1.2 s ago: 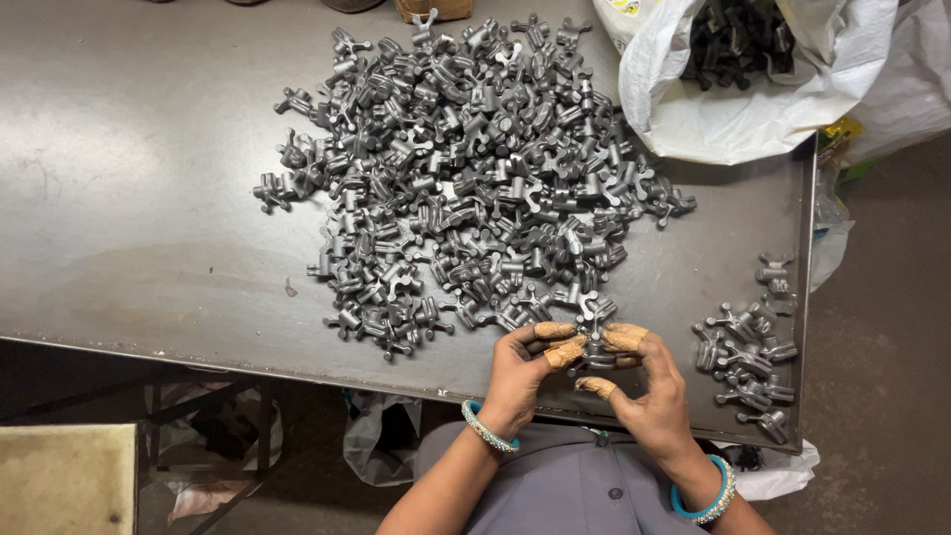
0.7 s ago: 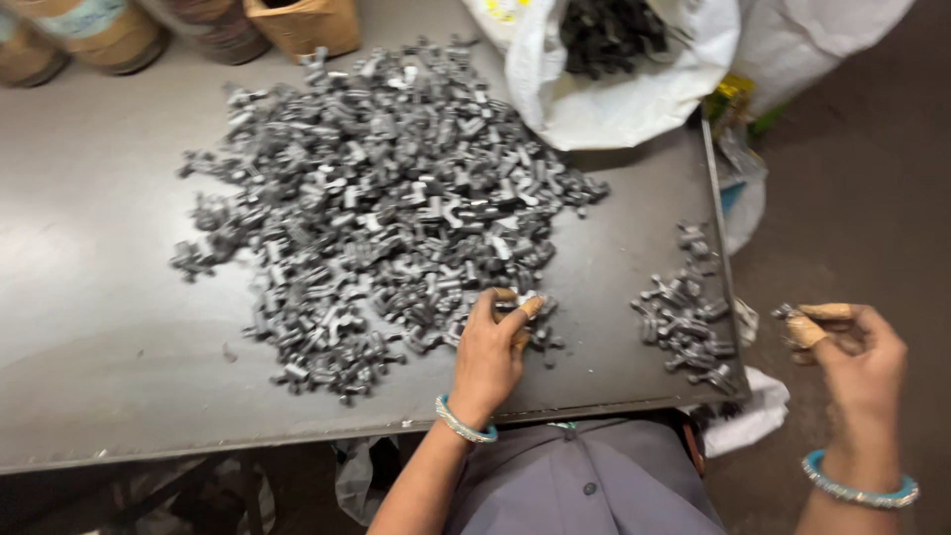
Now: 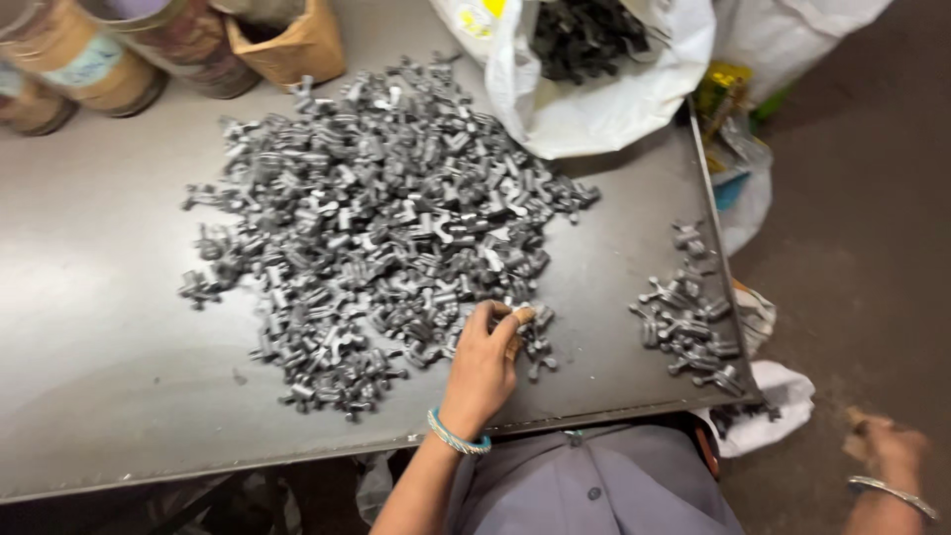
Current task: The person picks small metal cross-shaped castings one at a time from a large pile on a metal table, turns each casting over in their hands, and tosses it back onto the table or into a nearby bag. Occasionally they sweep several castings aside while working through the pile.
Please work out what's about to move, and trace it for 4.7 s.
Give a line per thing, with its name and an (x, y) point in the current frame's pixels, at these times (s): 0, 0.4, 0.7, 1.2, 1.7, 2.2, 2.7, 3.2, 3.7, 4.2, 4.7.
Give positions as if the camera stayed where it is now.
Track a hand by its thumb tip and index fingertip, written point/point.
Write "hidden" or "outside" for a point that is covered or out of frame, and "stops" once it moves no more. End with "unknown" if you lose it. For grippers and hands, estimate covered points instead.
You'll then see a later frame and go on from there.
small metal cross-shaped casting: (536, 318) (536, 318) (530, 325) (559, 362) (572, 368) (551, 356) (542, 357) (586, 188) hidden hidden hidden
small metal cross-shaped casting: (538, 355) (538, 355) (538, 355) (538, 355) (538, 355) (538, 355) (538, 355) (538, 355) (534, 357) (572, 348) (578, 356)
small metal cross-shaped casting: hidden hidden hidden hidden hidden hidden hidden (494, 327) (496, 325) (517, 344) (517, 344)
left hand: (514, 343)/(526, 310) (501, 366)/(492, 325) (481, 372)/(467, 337) (523, 382)/(508, 335) (525, 388)/(523, 347) (517, 376)/(514, 359) (508, 378)/(504, 360) (511, 383)/(495, 331) (490, 372)/(494, 318) (518, 378)/(515, 354) (547, 377)/(541, 353)
right hand: (857, 405)/(871, 412) (573, 339)/(566, 303) (548, 343)/(545, 317) (563, 367)/(562, 342) (563, 366)/(553, 339) (572, 349)/(557, 341) (569, 347)/(550, 342) (602, 277)/(607, 254) (523, 373)/(524, 358) (591, 348)/(587, 325) (577, 358)/(556, 338)

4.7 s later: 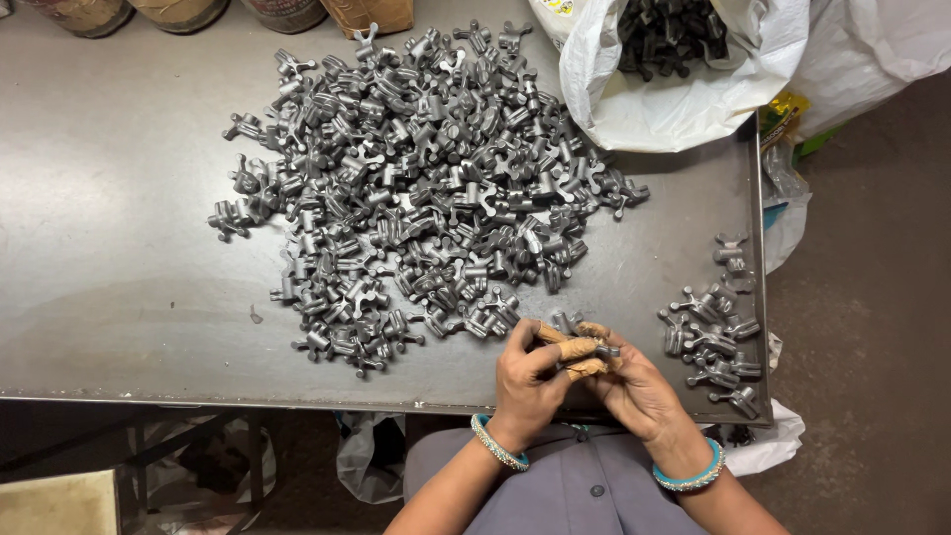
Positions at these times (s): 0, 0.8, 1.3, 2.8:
small metal cross-shaped casting: (565, 322) (565, 322) (565, 322) (587, 345)
left hand: (585, 363)/(585, 338) (582, 372)/(582, 346) (579, 377)/(593, 356) (559, 362)/(562, 339)
right hand: (609, 351)/(588, 329) (613, 355)/(597, 333) (612, 356)/(593, 336) (615, 347)/(611, 322)

